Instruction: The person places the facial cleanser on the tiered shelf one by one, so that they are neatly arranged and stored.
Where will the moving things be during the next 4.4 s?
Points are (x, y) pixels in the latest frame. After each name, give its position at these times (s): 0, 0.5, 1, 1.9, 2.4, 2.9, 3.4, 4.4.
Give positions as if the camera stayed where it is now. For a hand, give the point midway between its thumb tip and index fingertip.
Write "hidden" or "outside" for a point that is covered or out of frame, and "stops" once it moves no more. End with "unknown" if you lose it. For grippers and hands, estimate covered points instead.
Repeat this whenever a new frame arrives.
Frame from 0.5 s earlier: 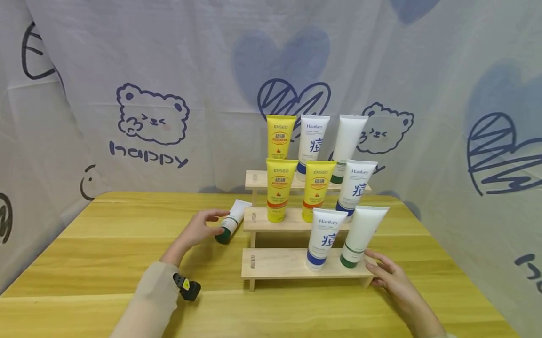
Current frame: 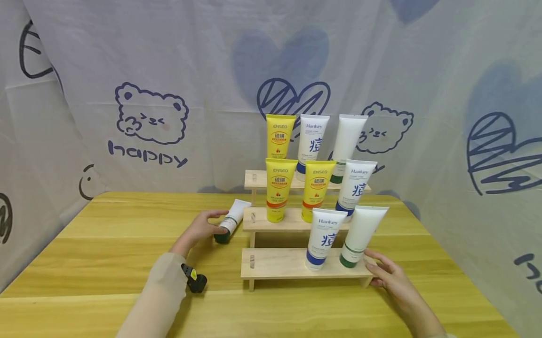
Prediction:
white facial cleanser tube with green cap: (231, 221) (232, 222) (229, 227) (223, 222) (221, 217) (219, 208) (229, 206) (264, 220)
left hand: (229, 218) (231, 220) (232, 223) (228, 220) (227, 216) (224, 208) (232, 207) (269, 228)

